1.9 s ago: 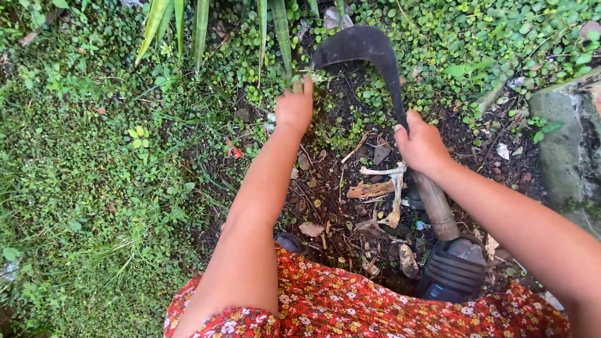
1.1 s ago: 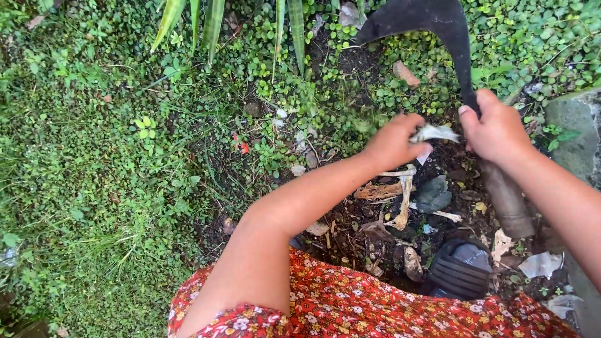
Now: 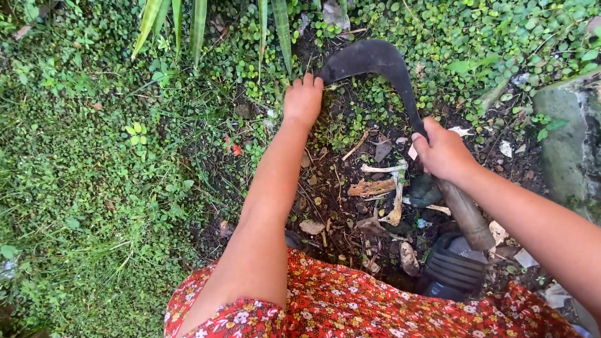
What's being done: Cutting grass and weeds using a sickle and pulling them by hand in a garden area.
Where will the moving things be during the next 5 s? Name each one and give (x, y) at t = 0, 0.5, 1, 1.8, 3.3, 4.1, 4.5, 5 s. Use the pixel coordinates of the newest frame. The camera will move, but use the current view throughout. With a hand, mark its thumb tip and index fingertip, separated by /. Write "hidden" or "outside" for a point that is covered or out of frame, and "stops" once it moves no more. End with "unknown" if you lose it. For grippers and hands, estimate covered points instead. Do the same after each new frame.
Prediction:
curved black sickle with wooden handle: (416, 120) (412, 141) (391, 117) (375, 120) (413, 148) (393, 156) (427, 165) (443, 166)
left hand: (314, 92)/(316, 87) (312, 98)/(315, 94) (293, 101)/(295, 93) (289, 105)/(293, 100) (295, 157)/(301, 141) (288, 161)/(279, 150) (324, 159)/(307, 139) (322, 153)/(337, 138)
right hand: (411, 138)/(416, 144) (407, 160)/(410, 165) (387, 138)/(388, 141) (369, 143)/(373, 137) (417, 169)/(418, 173) (389, 179)/(395, 175) (430, 182)/(433, 189) (445, 185)/(449, 188)

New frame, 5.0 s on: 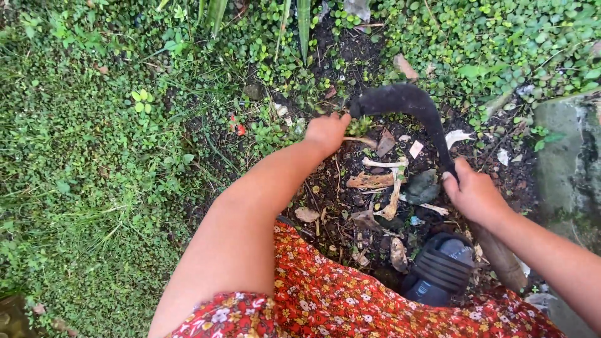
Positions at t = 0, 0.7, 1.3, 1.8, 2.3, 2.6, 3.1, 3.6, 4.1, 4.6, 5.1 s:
curved black sickle with wooden handle: (445, 158) (465, 165) (463, 178) (465, 162) (461, 165) (455, 200) (417, 136) (400, 162) (387, 156) (392, 156) (405, 181)
bunch of small-leaved green weeds: hidden hidden hidden hidden hidden hidden (298, 105) (288, 118) (282, 116) (281, 126) (287, 146)
left hand: (328, 136)/(343, 124) (361, 146)/(361, 110) (343, 124)/(350, 128) (369, 135)/(348, 118) (353, 138)/(364, 130) (340, 125)/(342, 129) (308, 124)/(293, 108) (286, 115)/(284, 112) (281, 129)/(269, 123) (268, 133)/(264, 132) (271, 158)/(295, 145)
right hand: (446, 176)/(449, 180) (462, 179)/(463, 182) (460, 194)/(461, 201) (462, 178)/(463, 185) (457, 183)/(458, 189) (455, 217)/(460, 222) (412, 156)/(411, 162) (397, 180)/(400, 187) (383, 174)/(384, 178) (389, 174)/(391, 173) (413, 200)/(416, 200)

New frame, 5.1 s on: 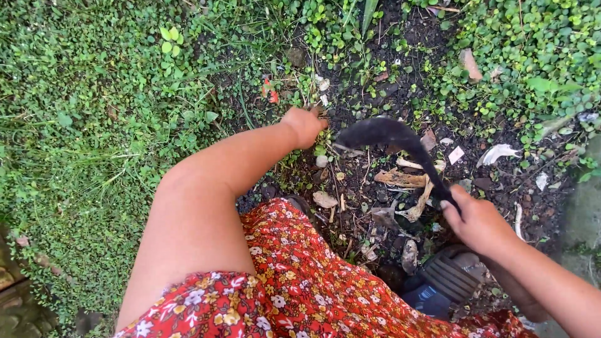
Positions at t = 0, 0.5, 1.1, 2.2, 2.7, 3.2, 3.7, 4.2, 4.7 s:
curved black sickle with wooden handle: (439, 186) (419, 183) (405, 133) (401, 170) (381, 154) (386, 151) (390, 161) (394, 173) (376, 157)
bunch of small-leaved green weeds: (320, 124) (318, 130) (291, 106) (304, 109) (303, 106) (292, 113) (287, 125) (283, 129) (278, 135)
left hand: (302, 134)/(328, 124) (309, 134)/(311, 121) (291, 118)/(281, 109) (305, 113)/(295, 107) (305, 113)/(291, 109) (292, 122)/(284, 120) (282, 129)/(278, 121) (278, 136)/(268, 134) (281, 140)/(266, 145)
right hand: (444, 207)/(446, 208) (415, 203)/(420, 198) (395, 151)/(399, 149) (396, 188)/(397, 191) (379, 172)/(378, 172) (378, 171)/(378, 171) (391, 179)/(391, 178) (395, 195)/(395, 193) (373, 176)/(372, 174)

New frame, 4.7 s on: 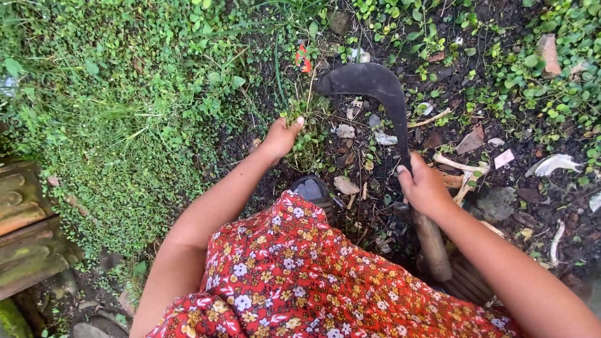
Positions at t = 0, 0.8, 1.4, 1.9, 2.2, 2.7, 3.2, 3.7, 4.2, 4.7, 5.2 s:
curved black sickle with wooden handle: (405, 153) (401, 135) (414, 155) (418, 164) (429, 167) (421, 171) (409, 161) (410, 175) (374, 153) (378, 149) (399, 169)
bunch of small-leaved green weeds: (302, 115) (311, 92) (304, 116) (299, 123) (299, 130) (320, 140) (272, 120) (295, 129) (261, 111) (283, 115) (290, 125)
left hand: (306, 122)/(288, 124) (313, 103)/(304, 92) (310, 123)/(300, 110) (298, 133)/(287, 122) (299, 137)/(293, 128) (308, 150)/(309, 137) (271, 127)/(262, 112) (289, 149)/(282, 135) (266, 127)/(257, 117) (295, 133)/(277, 118) (302, 146)/(283, 129)
right hand: (399, 173)/(398, 170) (393, 158)/(393, 158) (407, 175)/(410, 173) (418, 186)/(421, 173) (429, 185)/(431, 188) (421, 188)/(424, 191) (411, 178)/(413, 179) (414, 197)/(415, 181) (373, 174)/(376, 165) (375, 172)/(380, 162) (400, 189)/(403, 175)

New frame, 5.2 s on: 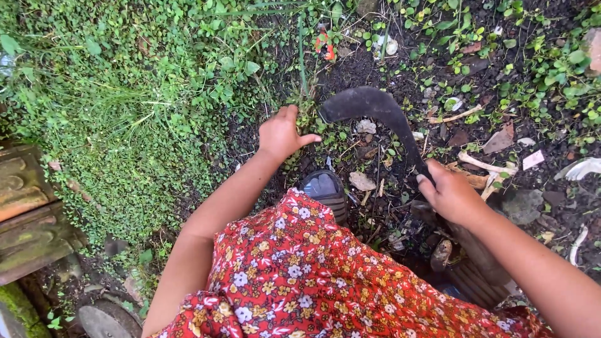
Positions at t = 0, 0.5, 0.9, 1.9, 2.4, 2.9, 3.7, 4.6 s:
curved black sickle with wooden handle: (419, 163) (429, 168) (440, 163) (534, 126) (517, 121) (499, 116) outside outside
bunch of small-leaved green weeds: (304, 113) (310, 121) (339, 122) (220, 148) (103, 307) (154, 297) hidden hidden
left hand: (317, 136)/(297, 117) (307, 135)/(300, 124) (340, 139)/(329, 125) (231, 160)/(231, 154) (126, 301)/(108, 315) (168, 252)/(167, 256) (351, 41)/(373, 3) outside
right hand: (420, 184)/(422, 169) (433, 186)/(428, 180) (439, 185)/(443, 189) (528, 157)/(532, 169) unknown

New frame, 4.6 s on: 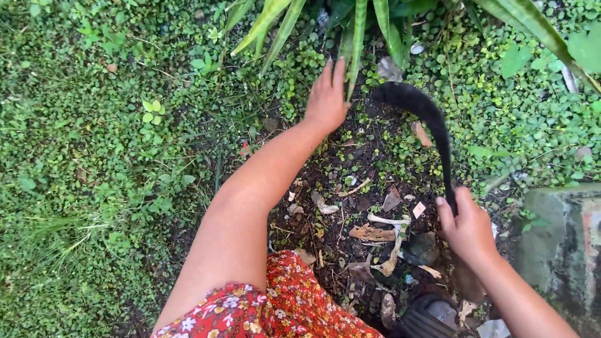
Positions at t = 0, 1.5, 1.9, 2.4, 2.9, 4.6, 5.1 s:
curved black sickle with wooden handle: (448, 183) (465, 146) (474, 165) (517, 193) (448, 131) (458, 156) hidden
long green snake plant leaf: (345, 49) (298, 70) (311, 61) (421, 85) (389, 54) (337, 147) outside
left hand: (351, 106)/(340, 57) (286, 93)/(289, 96) (327, 69)/(334, 81) (393, 74)/(400, 58) (361, 66)/(372, 33) (321, 167)/(316, 163) (163, 320)/(153, 322)
right hand: (440, 202)/(448, 205) (467, 170)/(473, 176) (468, 184)/(479, 190) (498, 208)/(506, 214) (438, 142)/(431, 144) (447, 171)/(453, 173) unknown

